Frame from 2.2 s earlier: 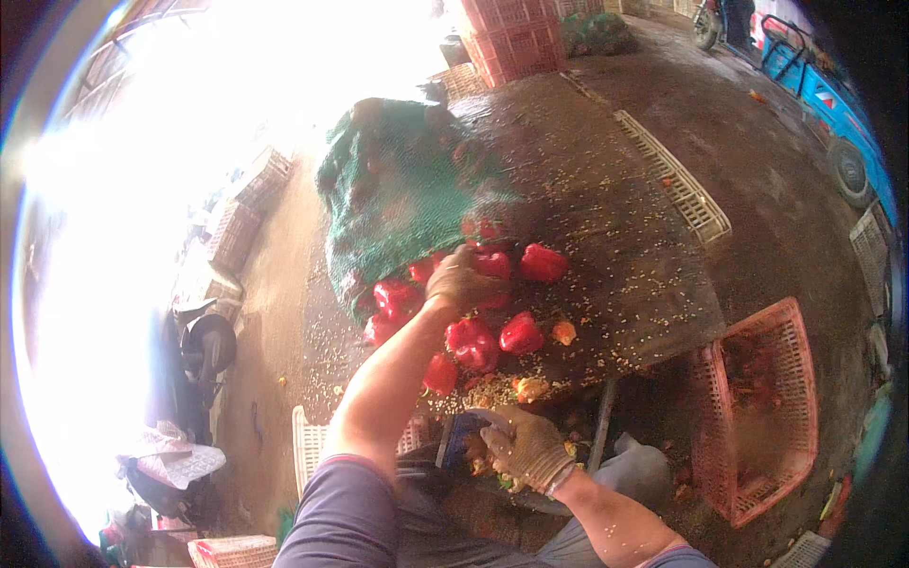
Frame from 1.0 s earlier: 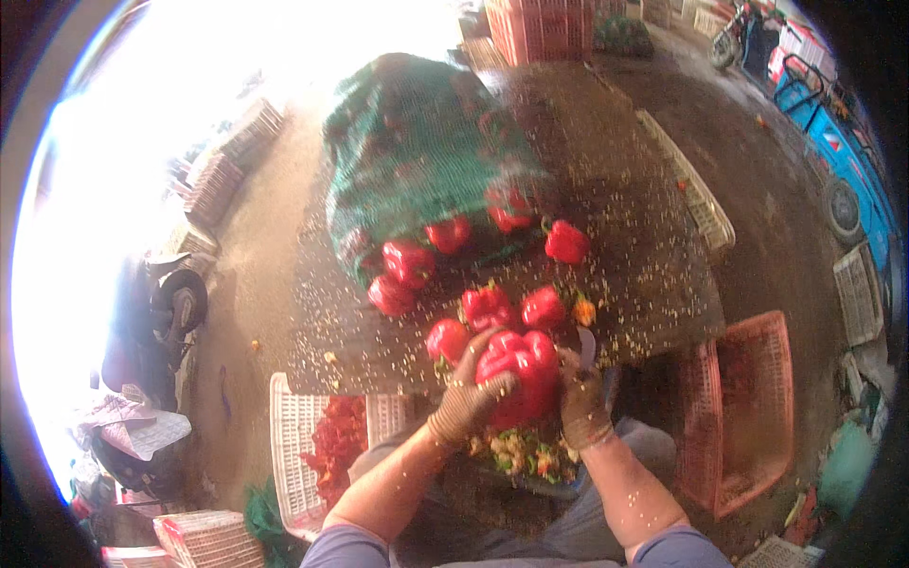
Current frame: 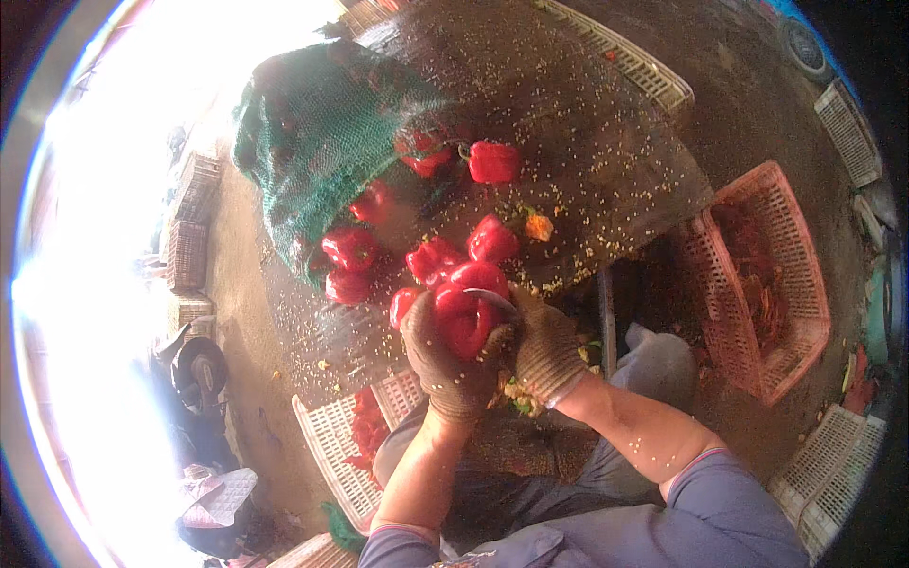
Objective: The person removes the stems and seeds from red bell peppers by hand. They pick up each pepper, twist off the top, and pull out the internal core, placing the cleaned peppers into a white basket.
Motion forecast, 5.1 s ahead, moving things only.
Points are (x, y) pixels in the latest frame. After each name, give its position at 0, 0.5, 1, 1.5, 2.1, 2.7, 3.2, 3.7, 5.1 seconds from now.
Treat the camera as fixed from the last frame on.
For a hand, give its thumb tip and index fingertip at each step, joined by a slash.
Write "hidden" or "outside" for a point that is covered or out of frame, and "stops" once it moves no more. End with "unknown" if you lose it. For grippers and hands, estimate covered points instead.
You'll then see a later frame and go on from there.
small curved knife: (497, 301) (496, 319) (511, 304) (520, 299) (528, 292) (544, 277) (564, 290) hidden (527, 314)
large red bell pepper: (466, 315) (405, 287) (476, 332) (472, 344) (478, 331) (479, 321) (490, 340) (519, 349) (519, 360)
left hand: (502, 330)/(429, 295) (353, 280)/(381, 267) (481, 331)/(443, 304) (414, 307)/(458, 305) (459, 373)/(449, 341) (386, 342)/(392, 346) (454, 368)/(470, 304) (472, 384)/(466, 345) (542, 407)/(539, 375)
right hand: (498, 318)/(494, 294) (488, 340)/(480, 317) (487, 350)/(485, 296) (502, 360)/(489, 310) (503, 350)/(497, 309) (519, 337)/(511, 301) (543, 359)/(527, 308) (567, 338)/(545, 295) (510, 363)/(505, 355)

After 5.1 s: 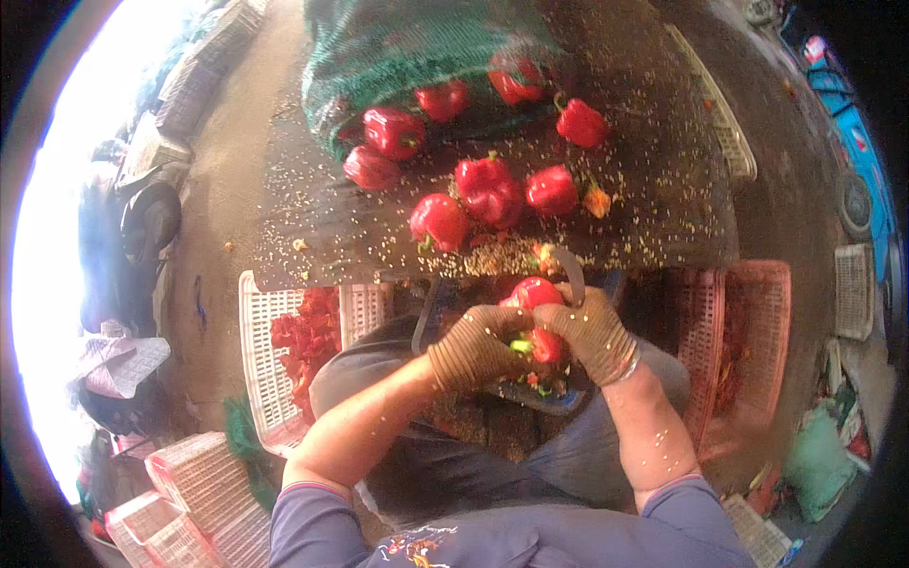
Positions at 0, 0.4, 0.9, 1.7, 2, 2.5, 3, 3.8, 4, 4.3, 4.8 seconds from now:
small curved knife: (571, 273) (589, 247) (568, 249) (574, 275) (552, 290) (551, 274) (535, 260) (549, 258) (570, 255) (580, 256) (595, 259)
large red bell pepper: (537, 315) (529, 290) (509, 284) hidden hidden hidden hidden hidden hidden hidden hidden
red bell pepper: (393, 132) (393, 132) (393, 132) (393, 132) (410, 122) (412, 145) (503, 272) (457, 225) (493, 228) (541, 252) (532, 281)
left hand: (539, 373)/(544, 340) (481, 372)/(487, 337) (506, 347)/(521, 315) (387, 127)/(348, 151) (443, 124)/(415, 109) (438, 151)/(403, 113) (541, 309)/(508, 213) (411, 186)/(417, 178) (496, 218)/(462, 189) (556, 276)/(511, 208) (496, 214)/(524, 223)
right hand: (539, 314)/(526, 304) (549, 283)/(535, 267) (530, 283)/(513, 270) (536, 301)/(528, 299) (525, 307)/(523, 302) (530, 295)/(527, 270) (520, 304)/(522, 269) (515, 273)/(515, 250) (526, 270)/(531, 251) (549, 288)/(540, 251) (546, 300)/(538, 279)

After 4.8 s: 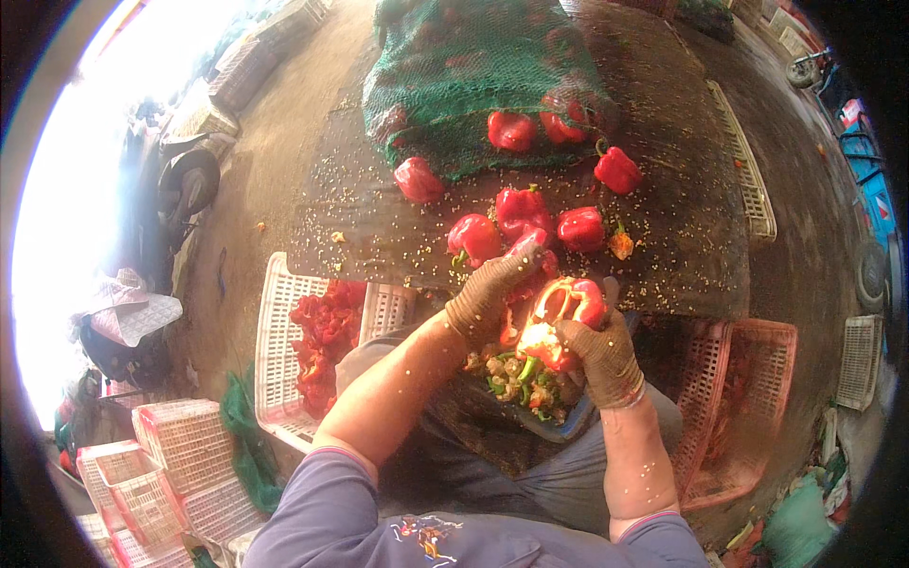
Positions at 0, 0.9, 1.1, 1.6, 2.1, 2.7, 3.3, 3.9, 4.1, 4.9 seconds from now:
small curved knife: (611, 295) hidden hidden hidden (643, 289) hidden hidden (587, 335) (559, 344) (535, 362)
red bell pepper: (551, 308) (546, 277) (556, 276) (559, 294) (570, 293) (516, 295) (539, 324) (286, 310) hidden hidden
left hand: (530, 242)/(552, 254) (540, 368)/(563, 315) (563, 351)/(570, 318) (559, 378)/(573, 337) (508, 307)/(516, 314) (494, 286)/(487, 264) (538, 353)/(542, 321) (306, 332)/(286, 304) (333, 300)/(310, 267) (589, 116)/(551, 77)
right hand: (561, 326)/(557, 307) (566, 309)/(564, 296) (577, 304)/(574, 285) (577, 316)/(581, 299) (585, 315)/(589, 291) (537, 341)/(539, 315) (542, 323)/(553, 309) (542, 355)/(539, 333) (538, 356)/(537, 339) (524, 366)/(532, 340)

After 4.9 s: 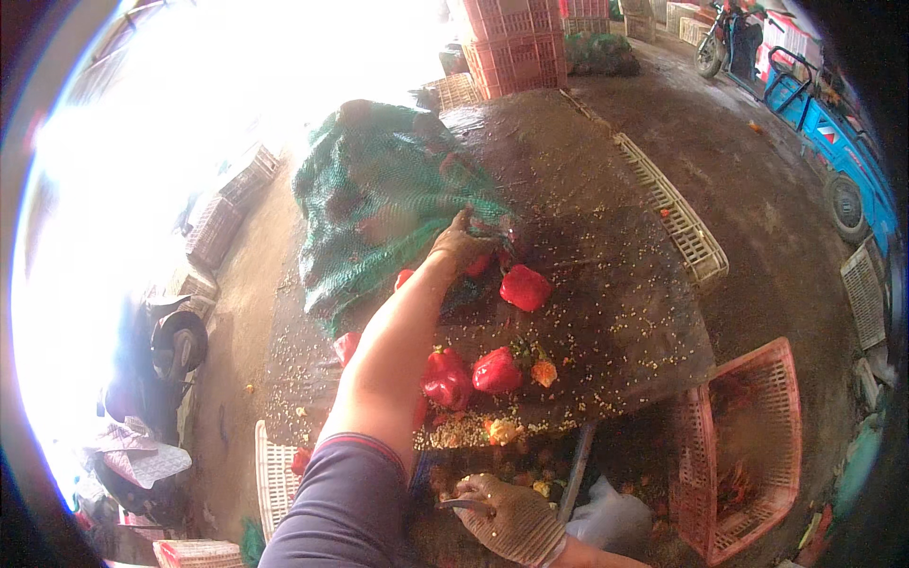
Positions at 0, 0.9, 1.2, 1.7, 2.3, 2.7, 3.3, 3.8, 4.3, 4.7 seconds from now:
small curved knife: (470, 506) (487, 461) (486, 459) (485, 441) (496, 442) (505, 435) (500, 461) (499, 462) (497, 463) (473, 502)
red bell pepper with long green stem: (480, 256) (428, 328) (417, 443) (450, 449) (389, 421) (432, 443) (469, 457) (442, 490) (455, 451) (440, 473)
left hand: (502, 242)/(463, 210) (458, 341)/(433, 292) (446, 466)/(410, 384) (493, 470)/(426, 413) (371, 394)/(404, 370) (429, 437)/(443, 390) (473, 480)/(469, 434) (431, 489)/(451, 460) (439, 460)/(455, 451) (471, 500)/(486, 476)
right hand: (459, 510)/(465, 487) (481, 473)/(482, 459) (480, 470)/(478, 453) (464, 453)/(475, 435) (463, 455)/(468, 435) (465, 475)/(476, 431) (467, 482)/(496, 425) (461, 523)/(463, 465) (466, 480)/(488, 430) (455, 510)/(479, 452)

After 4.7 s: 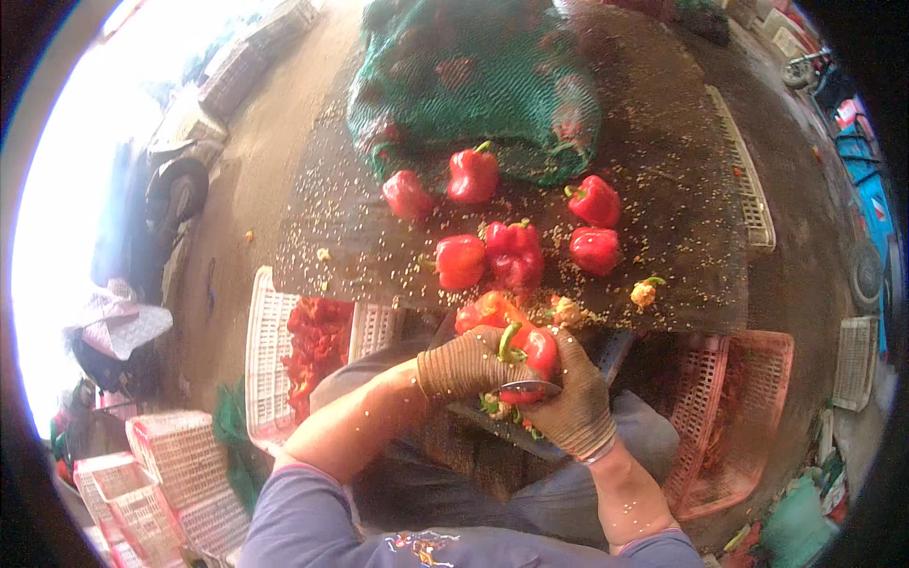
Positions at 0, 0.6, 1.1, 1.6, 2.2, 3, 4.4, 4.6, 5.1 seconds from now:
small curved knife: (530, 386) (553, 406) (573, 372) (587, 362) hidden hidden (605, 341) (591, 337) (586, 337)
red bell pepper with long green stem: (514, 345) (502, 370) (530, 343) (523, 356) (568, 340) (529, 319) hidden hidden hidden
lobed red bell pepper: (514, 254) (514, 254) (514, 254) (514, 254) (514, 254) (514, 254) (532, 229) (530, 223) (499, 300)
left hand: (541, 383)/(548, 358) (491, 408)/(504, 394) (533, 343)/(554, 340) (442, 435)/(503, 392) (542, 387)/(565, 317) (510, 366)/(507, 266) (552, 241)/(538, 197) (542, 228)/(534, 188) (509, 294)/(487, 244)
right hand: (505, 393)/(548, 329) (499, 410)/(526, 364) (530, 380)/(552, 338) (526, 394)/(542, 342) (571, 392)/(571, 330) (568, 364)/(571, 320) (566, 353)/(572, 333) (557, 352)/(561, 330) (558, 345)/(560, 326)

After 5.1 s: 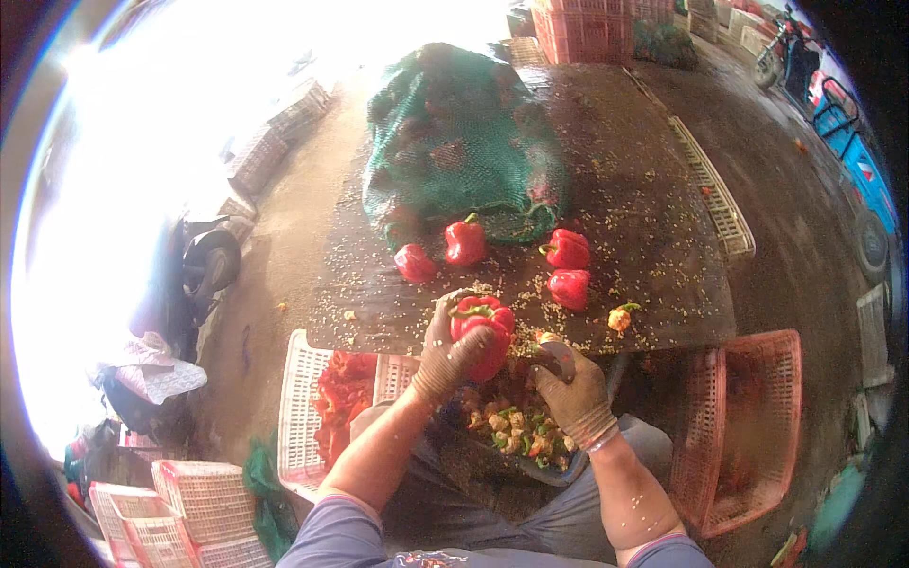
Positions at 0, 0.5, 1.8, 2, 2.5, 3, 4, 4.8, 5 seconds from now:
small curved knife: (560, 358) (538, 358) (560, 347) (560, 351) (567, 353) (567, 355) (596, 346) (587, 348) (595, 348)
lobed red bell pepper: (481, 335) (511, 350) (516, 358) (519, 361) (522, 365) (532, 337) (546, 356) (521, 354) (532, 344)
left hand: (486, 327)/(471, 294) (538, 380)/(495, 313) (515, 339)/(523, 334) (519, 351)/(519, 343) (499, 356)/(519, 341) (526, 359)/(519, 328) (530, 364)/(525, 385) (506, 390)/(525, 370) (507, 353)/(530, 337)
right hand: (534, 366)/(537, 353) (517, 369)/(527, 353) (528, 367)/(531, 341) (529, 369)/(533, 345) (530, 378)/(531, 355) (532, 371)/(549, 337) (565, 364)/(572, 339) (542, 365)/(559, 357) (555, 367)/(569, 346)

